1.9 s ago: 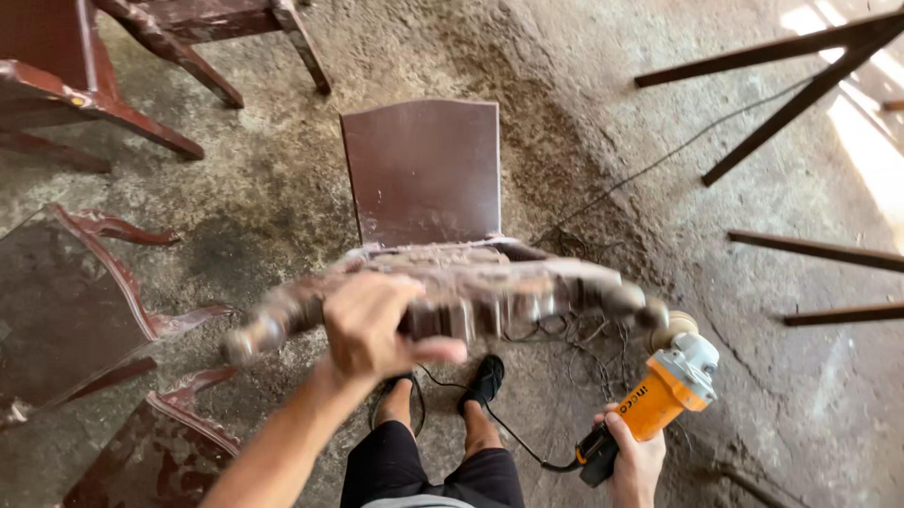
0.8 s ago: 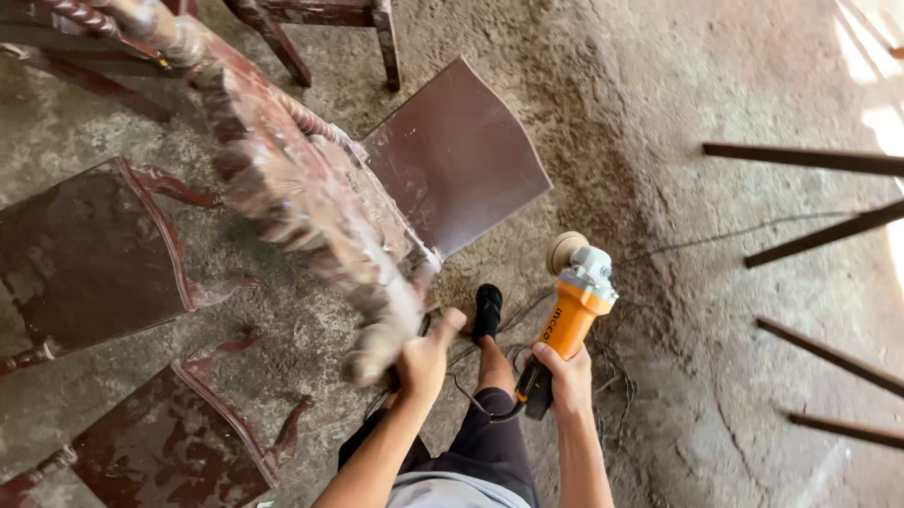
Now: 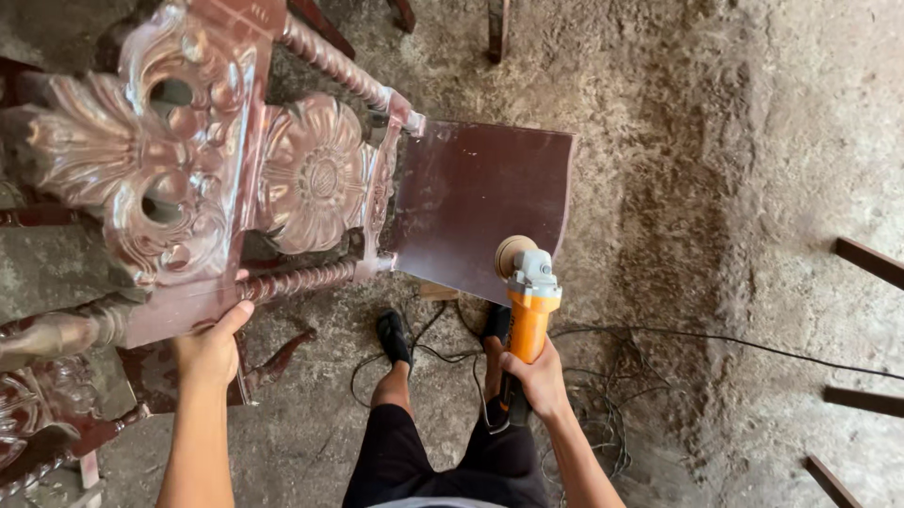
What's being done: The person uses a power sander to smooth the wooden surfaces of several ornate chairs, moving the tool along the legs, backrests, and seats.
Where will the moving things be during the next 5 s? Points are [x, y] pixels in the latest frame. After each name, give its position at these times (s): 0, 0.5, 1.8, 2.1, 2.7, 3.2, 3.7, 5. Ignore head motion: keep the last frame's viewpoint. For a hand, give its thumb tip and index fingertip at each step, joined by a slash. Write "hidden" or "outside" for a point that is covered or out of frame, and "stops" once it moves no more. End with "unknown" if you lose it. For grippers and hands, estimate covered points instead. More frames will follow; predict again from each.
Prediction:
orange corded power sander: [528, 320] [438, 309] [404, 305] stops
left hand: [254, 313]/[227, 273] [333, 322]/[329, 316] [396, 319]/[404, 300] stops
right hand: [503, 358]/[514, 336] [413, 335]/[433, 319] [384, 325]/[406, 320] stops

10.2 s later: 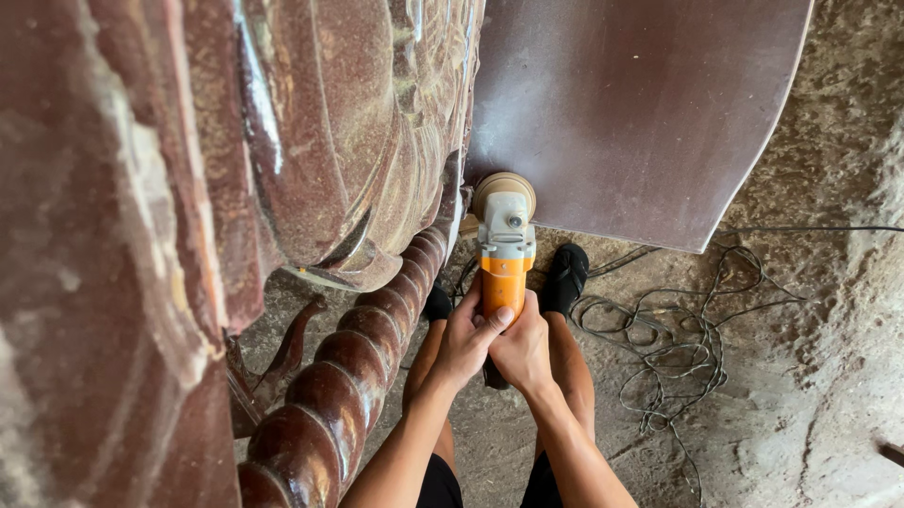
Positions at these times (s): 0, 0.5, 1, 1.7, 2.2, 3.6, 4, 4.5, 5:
orange corded power sander: [503, 277] [502, 274] [505, 278] [503, 275] [501, 283] [651, 325] [730, 333] [734, 400] [751, 295]
left hand: [506, 310]/[499, 269] [506, 308]/[501, 268] [509, 314]/[502, 272] [505, 309]/[499, 266] [506, 320]/[501, 278] [680, 372]/[631, 312] [769, 486]/[687, 402] outside/[718, 492] [798, 418]/[716, 359]
right hand: [477, 314]/[507, 295] [475, 312]/[507, 291] [480, 316]/[510, 296] [478, 311]/[508, 291] [477, 321]/[507, 300] [622, 372]/[643, 345] [701, 384]/[702, 352] [709, 454]/[711, 425] [749, 364]/[737, 323]

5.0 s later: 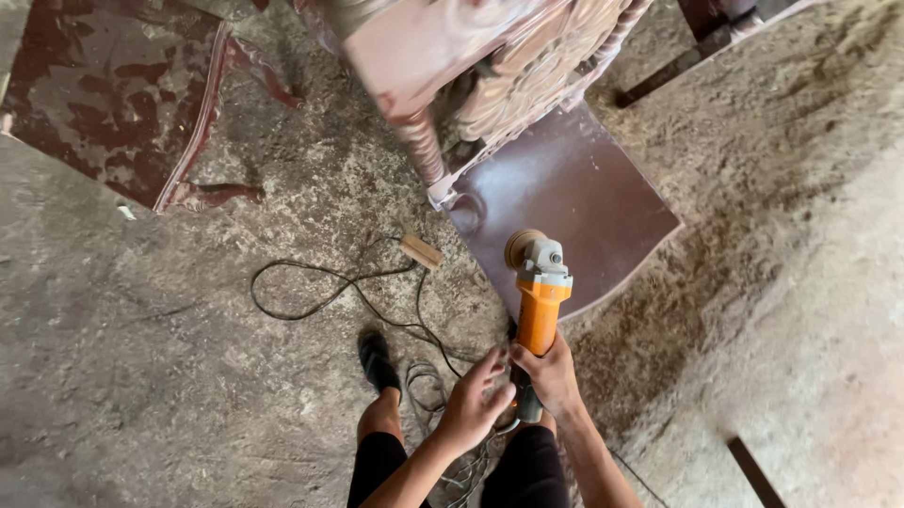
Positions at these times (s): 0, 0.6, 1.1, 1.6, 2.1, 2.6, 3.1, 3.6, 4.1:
orange corded power sander: [538, 315] [513, 290] [409, 318] [386, 287] [390, 270] [396, 268] stops
left hand: [513, 390]/[499, 345] [476, 367]/[476, 336] [339, 383]/[352, 350] [343, 332]/[354, 285] [358, 311]/[373, 263] [368, 311]/[380, 263] [374, 311]/[382, 263] stops
right hand: [513, 347]/[522, 332] [485, 315]/[491, 295] [395, 318]/[400, 314] [366, 291]/[379, 282] [370, 273]/[380, 263] [377, 273]/[384, 261] [384, 273]/[387, 262] stops

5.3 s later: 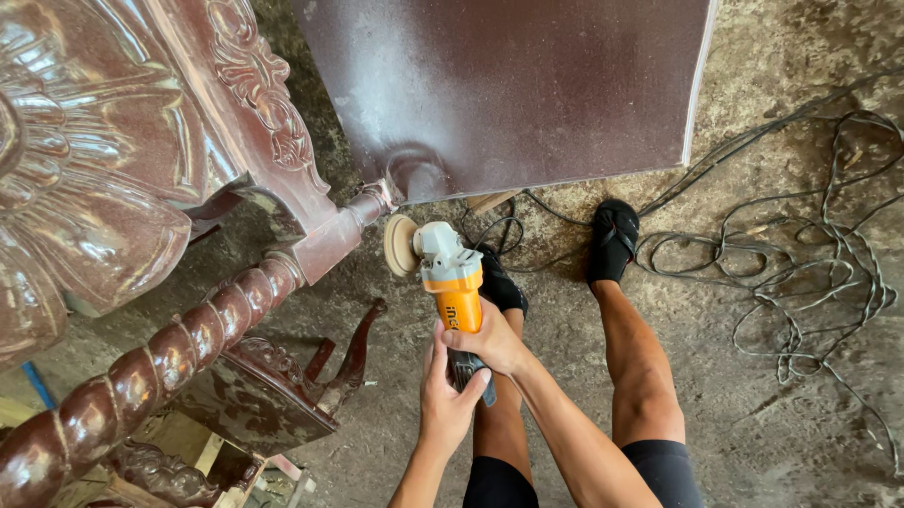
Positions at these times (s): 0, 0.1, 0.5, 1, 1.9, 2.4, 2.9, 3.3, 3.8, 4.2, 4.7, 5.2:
orange corded power sander: [458, 303] [454, 299] [453, 300] [459, 304] [463, 294] [469, 303] [461, 290] [460, 291] [459, 292] [461, 295] [582, 338] [649, 358]
left hand: [486, 371]/[438, 319] [482, 370]/[437, 318] [478, 371]/[433, 317] [487, 374]/[440, 318] [496, 367]/[443, 317] [494, 378]/[450, 322] [487, 363]/[441, 309] [488, 364]/[442, 310] [487, 365]/[440, 311] [490, 368]/[442, 315] [592, 458]/[562, 394] outside/[666, 421]
right hand: [443, 337]/[441, 305] [440, 333]/[438, 302] [436, 334]/[436, 301] [442, 338]/[444, 305] [449, 332]/[447, 304] [452, 336]/[455, 311] [445, 323]/[448, 300] [445, 323]/[446, 299] [442, 325]/[444, 302] [446, 328]/[448, 306] [556, 380]/[559, 353] [618, 474]/[600, 391]

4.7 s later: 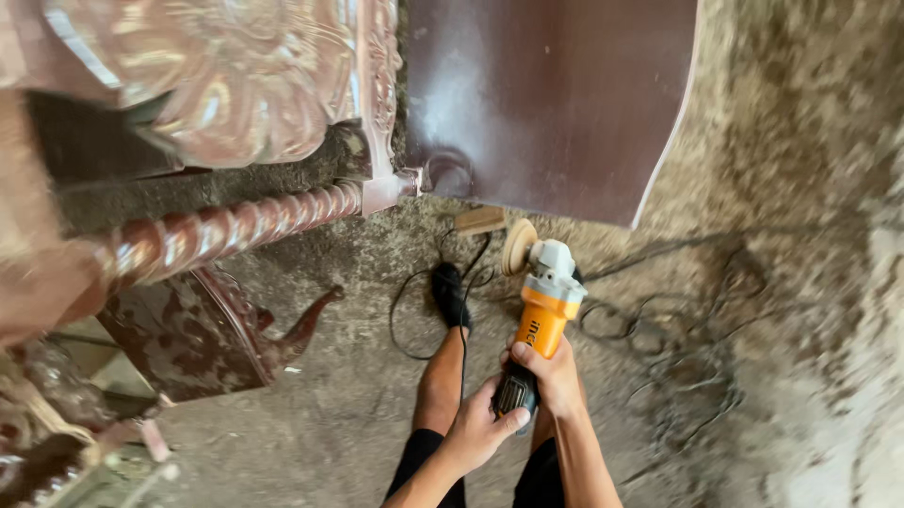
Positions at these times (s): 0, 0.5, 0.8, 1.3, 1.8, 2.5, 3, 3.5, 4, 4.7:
orange corded power sander: [541, 323] [596, 312] [563, 272] [577, 156] [526, 169] [475, 154] stops
left hand: [527, 411]/[511, 369] [580, 431]/[589, 378] [582, 414]/[581, 357] [665, 276]/[576, 237] [641, 217]/[534, 216] [565, 158]/[476, 179] stops
right hand: [517, 345]/[521, 332] [567, 364]/[561, 328] [527, 319]/[534, 291] [565, 208]/[562, 176] [545, 208]/[537, 170] [497, 182]/[486, 155] stops

